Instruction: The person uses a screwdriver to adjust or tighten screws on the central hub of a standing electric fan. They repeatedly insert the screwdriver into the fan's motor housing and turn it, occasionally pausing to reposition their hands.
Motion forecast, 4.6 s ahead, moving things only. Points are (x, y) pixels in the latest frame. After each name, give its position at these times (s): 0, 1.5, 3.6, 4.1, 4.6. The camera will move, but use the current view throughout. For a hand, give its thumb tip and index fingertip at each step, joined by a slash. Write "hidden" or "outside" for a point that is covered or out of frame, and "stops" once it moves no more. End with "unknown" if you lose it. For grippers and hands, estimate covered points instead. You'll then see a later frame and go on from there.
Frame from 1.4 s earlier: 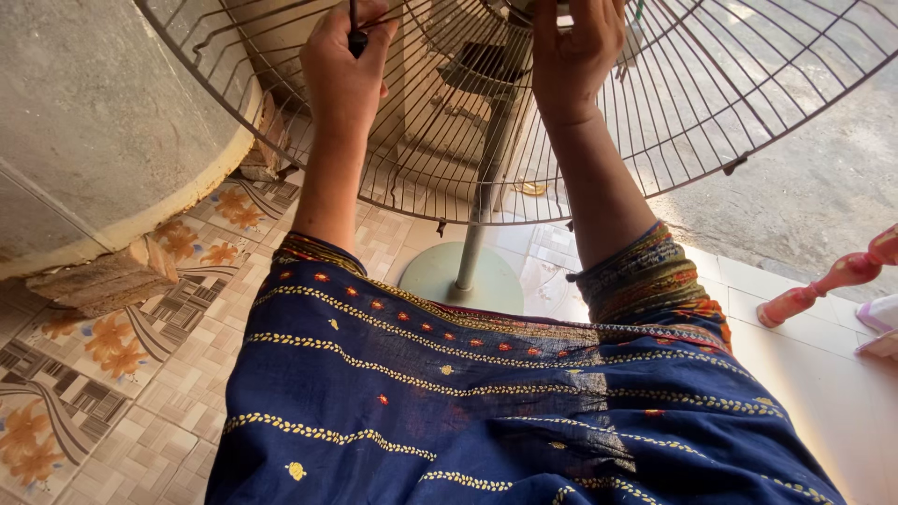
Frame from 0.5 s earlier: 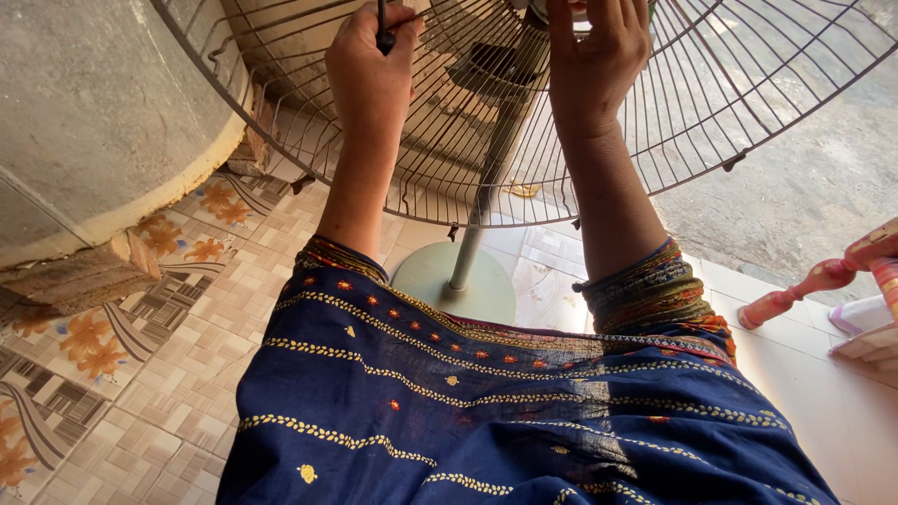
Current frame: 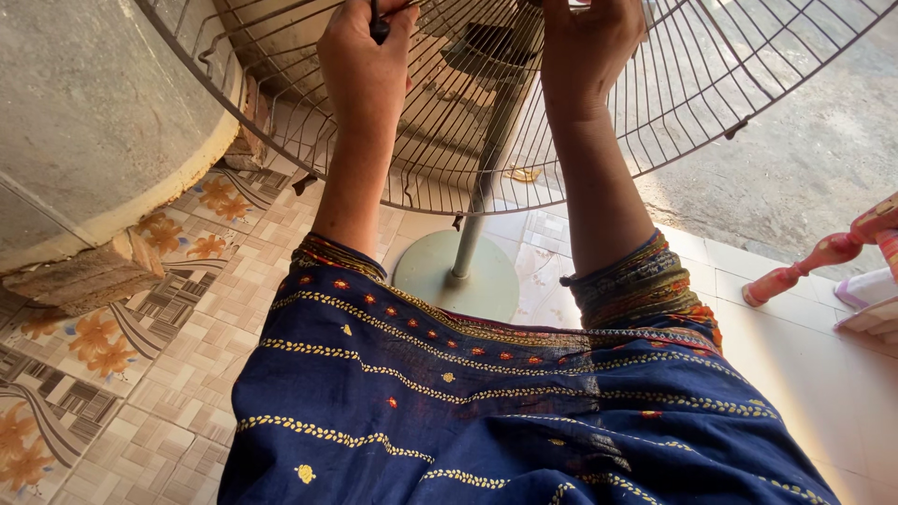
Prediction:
long black-handled screwdriver: (376, 18) (383, 27) (385, 32) (390, 38) (389, 41)
left hand: (413, 7)/(406, 10) (413, 15)/(410, 9) (410, 28)/(407, 14) stops

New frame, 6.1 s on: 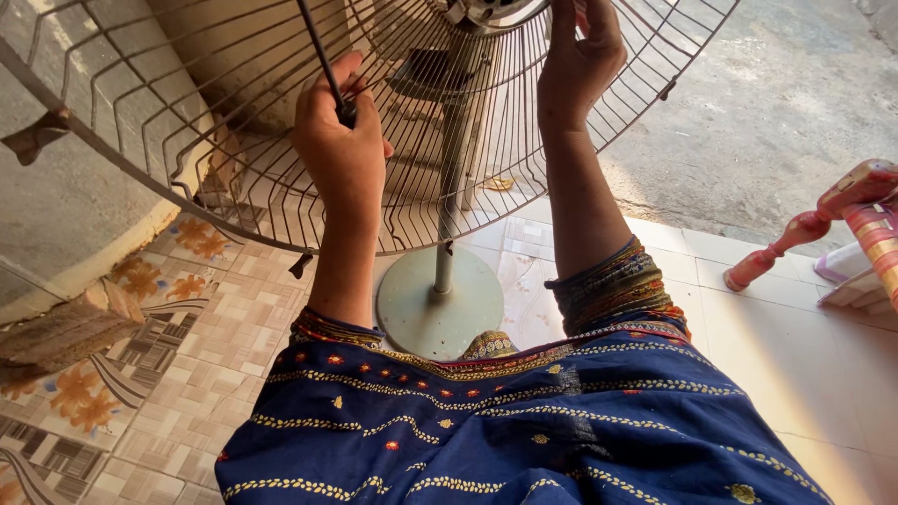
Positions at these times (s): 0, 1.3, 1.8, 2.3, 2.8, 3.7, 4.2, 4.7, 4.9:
long black-handled screwdriver: (338, 95) (348, 106) (350, 108) (366, 114) (361, 113) (367, 111) (364, 113) (353, 109) (342, 107)
left hand: (366, 89)/(357, 59) (373, 97)/(363, 67) (374, 97)/(364, 68) (390, 98)/(373, 66) (389, 100)/(376, 69) (394, 101)/(381, 72) (394, 100)/(380, 71) (382, 95)/(372, 71) (374, 89)/(366, 69)
right hand: outside outside outside/(549, 12) outside/(546, 12) outside outside/(547, 2) outside/(552, 5) outside outside

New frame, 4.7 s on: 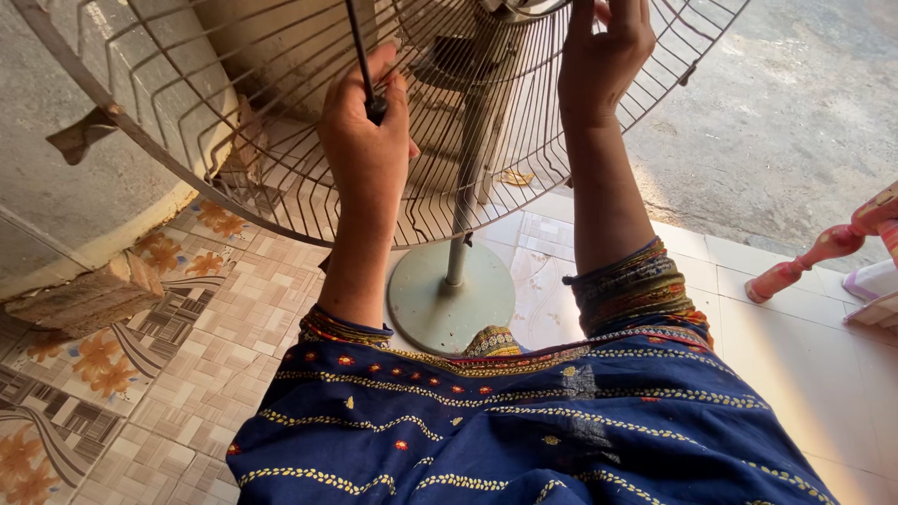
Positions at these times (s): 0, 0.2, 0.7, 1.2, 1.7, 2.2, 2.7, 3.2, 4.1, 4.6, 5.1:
long black-handled screwdriver: (370, 93) (360, 90) (356, 79) (362, 78) (361, 79) (368, 82) (336, 58) (338, 62) (325, 47) (326, 46) (476, 174)
pedestal fan with wire grille: (474, 81) (474, 82) (476, 80) (476, 77) (476, 78) (479, 79) (484, 76) (493, 80) (493, 80) (498, 78) (509, 76)
left hand: (401, 79)/(392, 53) (393, 72)/(386, 50) (389, 67)/(383, 45) (394, 67)/(389, 44) (391, 66)/(387, 43) (397, 67)/(391, 45) (374, 44)/(370, 27) (374, 52)/(370, 36) (364, 39)/(360, 25) (365, 37)/(359, 22) (492, 195)/(487, 168)

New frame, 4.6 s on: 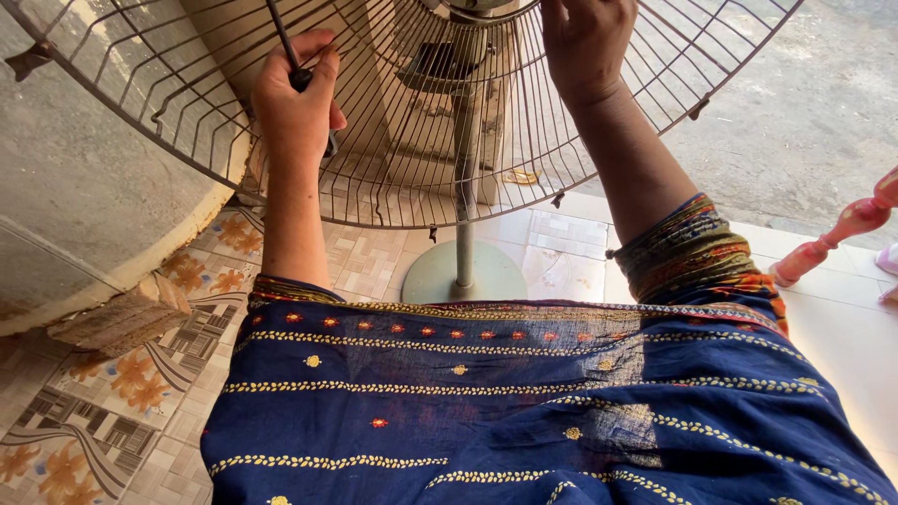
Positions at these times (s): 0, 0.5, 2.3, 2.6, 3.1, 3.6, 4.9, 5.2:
long black-handled screwdriver: (295, 66) (452, 180) (462, 168) (465, 151) (483, 160) (485, 154) (487, 145) (481, 137)
left hand: (332, 54)/(326, 39) (469, 199)/(463, 173) (449, 183)/(468, 142) (459, 165)/(472, 121) (468, 194)/(479, 149) (470, 186)/(485, 144) (478, 178)/(488, 132) (477, 169)/(478, 114)

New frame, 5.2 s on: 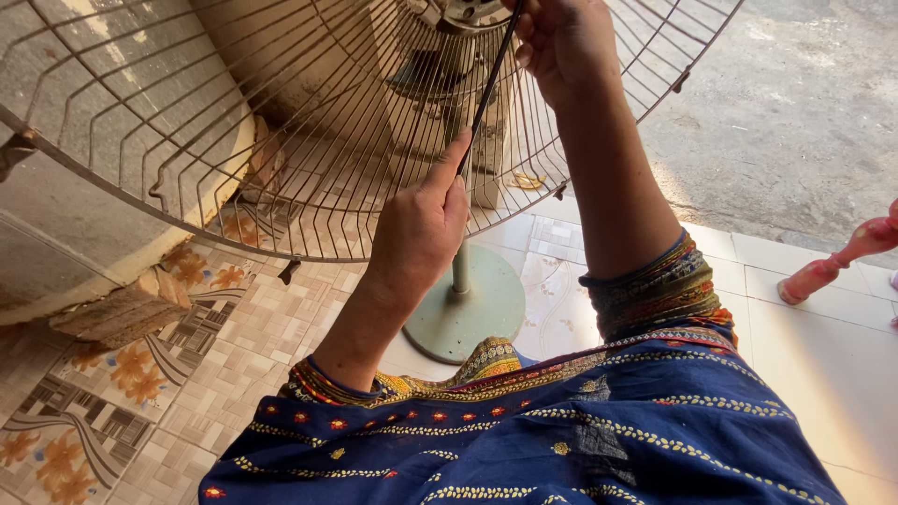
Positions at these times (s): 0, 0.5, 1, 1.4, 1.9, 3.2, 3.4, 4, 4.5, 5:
long black-handled screwdriver: (470, 146) (473, 150) (478, 135) (476, 129) (482, 156) (493, 150) (488, 134) (432, 139) (520, 177) (517, 174)
left hand: (463, 180)/(464, 124) (457, 170)/(475, 133) (463, 186)/(469, 139) (462, 176)/(462, 126) (451, 167)/(479, 152) (471, 194)/(495, 182) (467, 185)/(484, 168) (418, 192)/(421, 153) (516, 250)/(497, 204) (559, 315)/(511, 203)
right hand: outside outside outside/(525, 1) outside/(519, 2) outside/(524, 4) outside/(521, 1) outside/(516, 6) outside/(528, 2) (542, 45)/(558, 12) (535, 26)/(537, 9)

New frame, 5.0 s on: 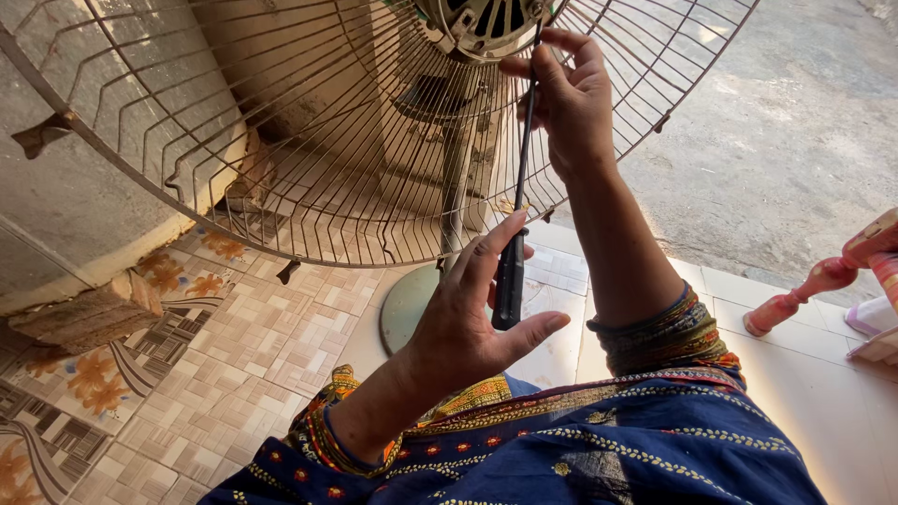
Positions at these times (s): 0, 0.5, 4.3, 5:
long black-handled screwdriver: (521, 189) (527, 180) (554, 151) (551, 120)
left hand: (560, 326)/(518, 215) (578, 335)/(524, 206) (714, 321)/(641, 280) (740, 311)/(764, 248)

